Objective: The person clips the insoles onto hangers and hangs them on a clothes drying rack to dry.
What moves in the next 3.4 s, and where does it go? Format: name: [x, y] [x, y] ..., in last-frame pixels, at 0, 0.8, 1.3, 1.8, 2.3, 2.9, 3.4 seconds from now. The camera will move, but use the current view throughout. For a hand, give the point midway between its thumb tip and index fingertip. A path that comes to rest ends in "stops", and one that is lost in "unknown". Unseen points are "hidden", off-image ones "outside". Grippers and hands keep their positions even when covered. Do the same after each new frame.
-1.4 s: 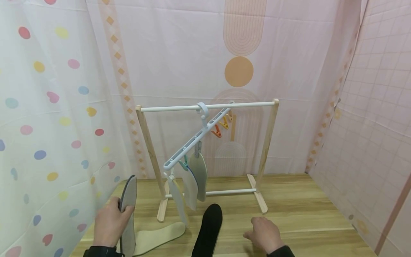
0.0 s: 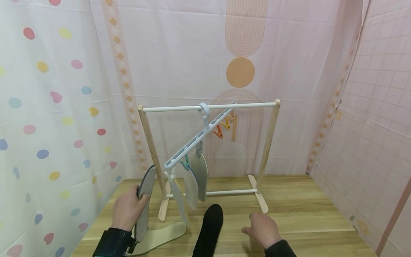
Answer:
gray insole with dark edge: [145, 203] [155, 188] [161, 182] [166, 176] [172, 168] [178, 163] hidden
left hand: [134, 194] [143, 179] [150, 174] [156, 168] [161, 162] [166, 158] unknown
right hand: [237, 225] [235, 220] [235, 215] [233, 200] [230, 182] [225, 161] unknown

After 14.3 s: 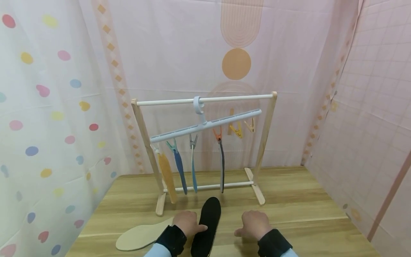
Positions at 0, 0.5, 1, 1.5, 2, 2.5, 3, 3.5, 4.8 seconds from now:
black insole: [207, 227] [208, 226] [209, 227] [210, 226] [211, 225] [213, 224] [216, 226] [218, 219] [220, 200]
left hand: [191, 226] [195, 225] [195, 224] [196, 222] [198, 220] [198, 223] [200, 226] [203, 218] [207, 202]
right hand: [231, 230] [232, 229] [233, 230] [232, 229] [233, 229] [233, 229] [233, 228] [235, 224] [241, 192]

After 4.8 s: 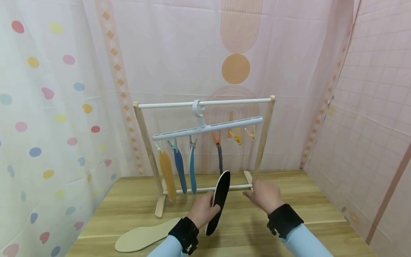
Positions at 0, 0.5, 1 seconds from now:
right hand: [240, 194] [239, 177] unknown

